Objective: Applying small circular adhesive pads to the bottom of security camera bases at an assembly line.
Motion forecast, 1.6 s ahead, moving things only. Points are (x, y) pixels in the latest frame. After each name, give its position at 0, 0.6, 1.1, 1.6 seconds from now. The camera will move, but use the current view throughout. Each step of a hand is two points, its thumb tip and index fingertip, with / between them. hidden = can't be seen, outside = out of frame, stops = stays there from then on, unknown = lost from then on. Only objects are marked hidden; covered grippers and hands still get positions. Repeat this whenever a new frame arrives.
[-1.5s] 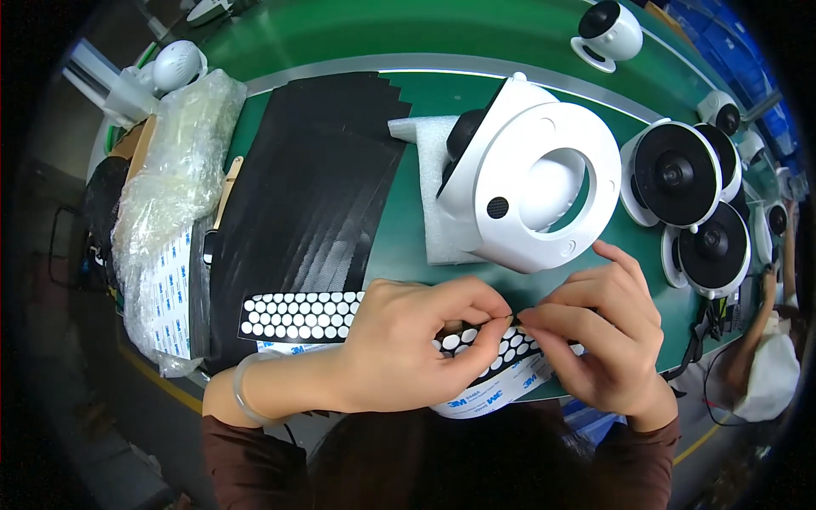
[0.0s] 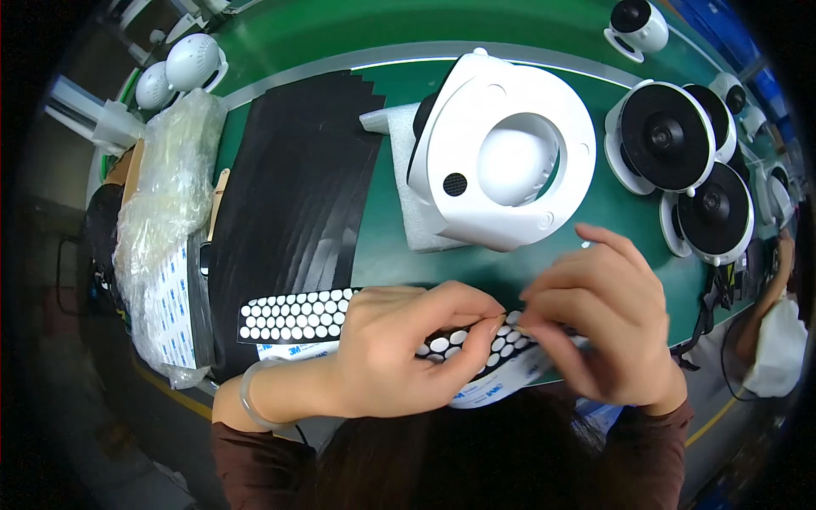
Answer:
black adhesive pad strip with white circles: (446, 342) (447, 324) stops
left hand: (477, 320)/(483, 307) (484, 302)/(435, 191) (484, 307)/(441, 190) (484, 305)/(456, 212)
right hand: (540, 320)/(544, 308) (562, 232)/(567, 219) (566, 229)/(575, 219) (567, 220)/(598, 183)

